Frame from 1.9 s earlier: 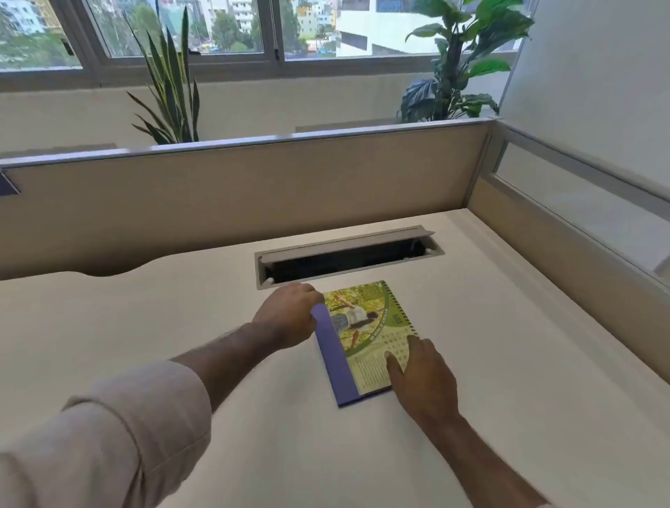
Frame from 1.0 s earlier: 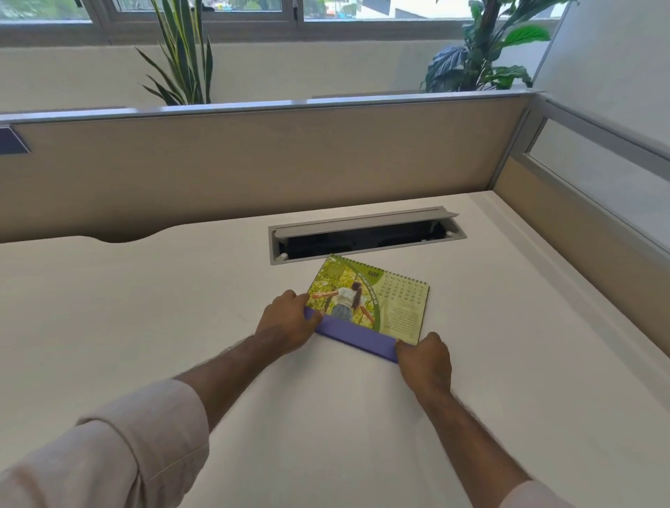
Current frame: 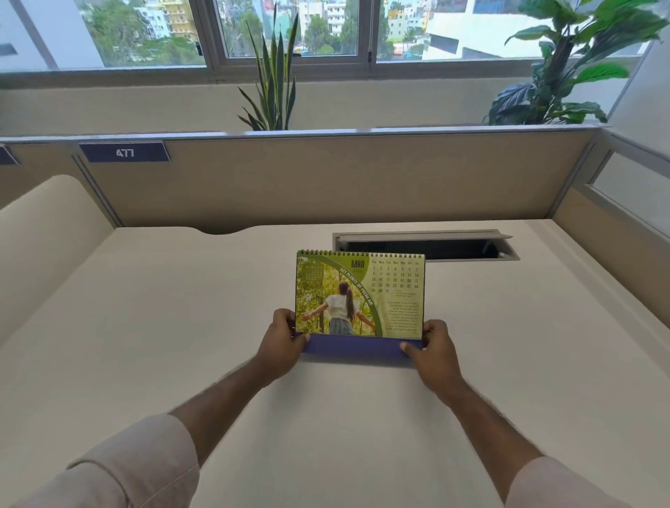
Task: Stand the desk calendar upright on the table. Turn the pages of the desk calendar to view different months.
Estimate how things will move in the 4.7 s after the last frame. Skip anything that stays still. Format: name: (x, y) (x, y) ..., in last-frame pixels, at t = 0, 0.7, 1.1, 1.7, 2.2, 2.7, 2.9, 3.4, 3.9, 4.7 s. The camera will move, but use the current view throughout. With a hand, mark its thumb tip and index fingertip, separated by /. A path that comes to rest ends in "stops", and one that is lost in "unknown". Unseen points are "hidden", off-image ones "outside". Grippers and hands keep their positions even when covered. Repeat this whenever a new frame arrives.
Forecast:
spiral-bound desk calendar: (359, 304) (361, 330) (360, 332) (361, 335) (360, 336) (359, 340) (359, 342) (363, 354) (358, 343) (361, 336)
left hand: (303, 337)/(294, 324) (310, 359)/(295, 333) (309, 368)/(294, 343) (306, 366)/(293, 355) (304, 366)/(288, 367) (296, 372)/(286, 370) (290, 373)/(287, 379) (264, 334)/(283, 341) (264, 281)/(291, 290) (295, 305)/(294, 290)
right hand: (402, 345)/(419, 334) (399, 362)/(410, 348) (400, 371)/(410, 361) (412, 365)/(426, 360) (419, 373)/(428, 382) (421, 377)/(430, 375) (424, 379)/(430, 387) (466, 345)/(448, 324) (459, 281)/(432, 282) (424, 316)/(430, 304)

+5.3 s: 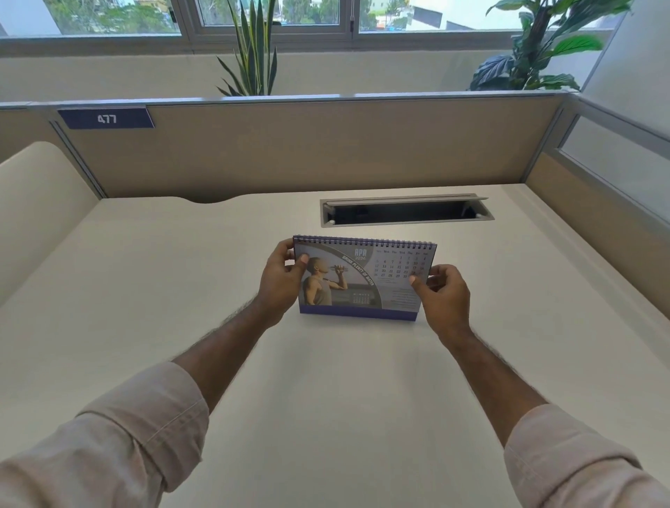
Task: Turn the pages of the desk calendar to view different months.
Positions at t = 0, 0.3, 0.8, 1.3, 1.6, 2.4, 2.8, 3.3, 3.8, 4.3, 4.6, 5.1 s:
left hand: (304, 253)/(302, 240) (318, 265)/(310, 245) (319, 296)/(306, 295) (312, 300)/(313, 307) (304, 280)/(308, 295) (309, 234)/(308, 225) (308, 239)/(308, 230) (307, 276)/(296, 271) (317, 297)/(303, 291) (309, 297)/(310, 300) (302, 287)/(301, 294) (271, 223)/(306, 247)
right hand: (413, 277)/(428, 273) (420, 281)/(439, 283) (414, 305)/(428, 314) (417, 316)/(432, 309) (429, 311)/(419, 319) (433, 237)/(439, 220) (430, 252)/(432, 244) (433, 282)/(441, 279) (420, 305)/(426, 314) (424, 308)/(421, 311) (450, 282)/(431, 292) (489, 233)/(439, 241)

